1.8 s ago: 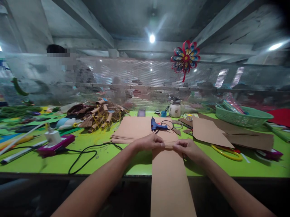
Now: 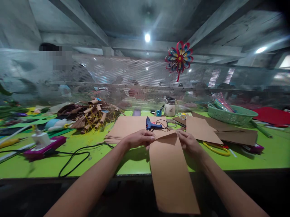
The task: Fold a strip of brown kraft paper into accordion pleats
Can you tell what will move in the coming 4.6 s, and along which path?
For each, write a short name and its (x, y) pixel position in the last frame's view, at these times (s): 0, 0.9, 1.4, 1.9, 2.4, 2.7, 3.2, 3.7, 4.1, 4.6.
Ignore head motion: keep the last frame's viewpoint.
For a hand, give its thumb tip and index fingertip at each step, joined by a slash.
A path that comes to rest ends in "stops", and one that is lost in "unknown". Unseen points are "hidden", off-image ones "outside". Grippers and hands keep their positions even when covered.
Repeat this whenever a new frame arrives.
brown kraft paper strip: (171, 169) (139, 172) (166, 187) (161, 190) (162, 191) (163, 191) (164, 192) (168, 191) (167, 181) (164, 179)
right hand: (175, 136)/(170, 135) (167, 140)/(166, 142) (161, 148)/(163, 151) (165, 150)/(165, 152) (164, 150)/(165, 152) (168, 151)/(168, 152) (171, 154)/(171, 155) (171, 155)/(171, 155) (170, 150)/(169, 152) (163, 144)/(166, 151)

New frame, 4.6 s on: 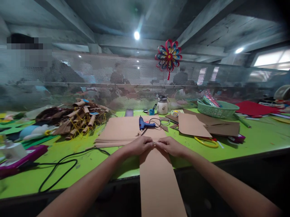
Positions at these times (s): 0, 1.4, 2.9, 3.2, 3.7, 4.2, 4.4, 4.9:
brown kraft paper strip: (159, 178) (155, 173) (147, 176) (157, 184) (163, 189) (163, 189) (163, 190) (164, 187)
left hand: (156, 144)/(151, 149) (150, 147)/(147, 151) (152, 135)/(154, 140) (155, 145)/(153, 145) (151, 152)/(152, 152) (151, 151)/(151, 152) (154, 151)/(152, 153) (155, 151)/(153, 154)
right hand: (156, 143)/(160, 150) (159, 145)/(167, 151) (159, 140)/(160, 145) (154, 149)/(154, 151) (154, 151)/(154, 152) (158, 152)/(158, 151) (158, 152)/(158, 151) (161, 151)/(162, 153)

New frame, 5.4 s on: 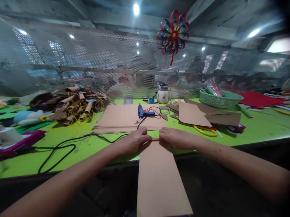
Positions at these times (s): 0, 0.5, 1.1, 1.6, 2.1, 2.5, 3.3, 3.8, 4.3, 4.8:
brown kraft paper strip: (160, 172) (163, 171) (155, 168) (155, 165) (154, 169) (155, 168) (151, 166) (150, 163) (150, 164) (154, 158)
left hand: (149, 142)/(151, 143) (148, 144)/(152, 143) (156, 132)/(147, 138) (157, 133)/(148, 138) (155, 137)/(152, 140) (154, 137)/(149, 141) (151, 136)/(143, 139) (151, 137)/(150, 139) (152, 138)/(153, 140) (150, 121)/(153, 127)
right hand: (164, 141)/(163, 143) (163, 142)/(164, 143) (163, 138)/(158, 135) (162, 134)/(159, 131) (160, 137)/(163, 141) (165, 137)/(166, 143) (156, 137)/(161, 143) (157, 137)/(164, 143) (160, 145)/(151, 139) (157, 132)/(158, 135)

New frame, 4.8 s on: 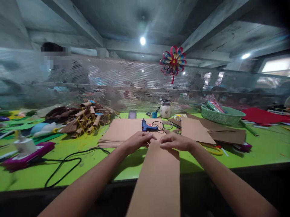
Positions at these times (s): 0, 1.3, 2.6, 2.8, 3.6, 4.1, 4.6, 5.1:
brown kraft paper strip: (159, 176) (161, 191) (161, 189) (161, 190) (161, 191) (157, 190) (157, 192) (161, 190)
left hand: (155, 136)/(158, 142) (155, 154)/(155, 154) (153, 154)/(153, 157) (154, 157)/(154, 160) (160, 149)/(150, 153) (161, 153)/(153, 158) (161, 156)/(158, 161) (153, 157)/(154, 158)
right hand: (162, 147)/(163, 151) (159, 154)/(159, 157) (168, 155)/(166, 158) (172, 157)/(168, 159) (169, 159)/(165, 157) (167, 155)/(164, 152) (163, 159)/(161, 161) (163, 156)/(163, 157)

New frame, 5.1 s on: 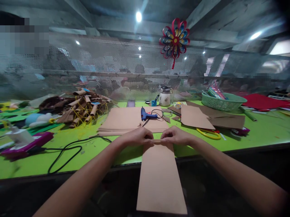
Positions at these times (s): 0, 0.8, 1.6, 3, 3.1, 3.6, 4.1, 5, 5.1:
brown kraft paper strip: (159, 172) (159, 171) (160, 173) (140, 169) (135, 170) (157, 169) (159, 171) (162, 170) (161, 170)
left hand: (152, 144)/(152, 145) (147, 143)/(149, 143) (153, 143)/(151, 144) (152, 145)/(154, 146) (154, 146)/(158, 148) (155, 136)/(155, 137) (149, 142)/(152, 142) (157, 143)/(157, 145) (156, 143)/(155, 145)
right hand: (161, 142)/(161, 144) (160, 144)/(160, 144) (164, 145)/(165, 146) (157, 148)/(153, 145) (157, 145)/(157, 145) (157, 142)/(158, 143) (156, 143)/(156, 143) (156, 144)/(155, 145) (158, 144)/(156, 145)

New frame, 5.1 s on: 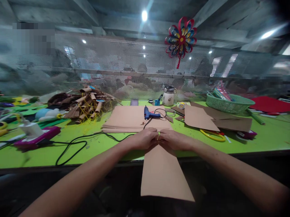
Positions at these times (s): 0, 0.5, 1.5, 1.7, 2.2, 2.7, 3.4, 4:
brown kraft paper strip: (163, 168) (164, 169) (165, 171) (166, 171) (164, 168) (164, 166) (165, 164) (167, 162)
left hand: (159, 142)/(158, 144) (157, 141)/(155, 142) (154, 145)/(154, 147) (154, 146)/(153, 149) (166, 136)/(153, 138) (164, 136)/(153, 140) (162, 137)/(157, 142) (156, 137)/(154, 141)
right hand: (160, 143)/(159, 144) (163, 142)/(163, 144) (170, 145)/(169, 147) (169, 146)/(169, 147) (172, 143)/(167, 143) (171, 139)/(165, 136) (166, 137)/(168, 141) (165, 137)/(162, 138)

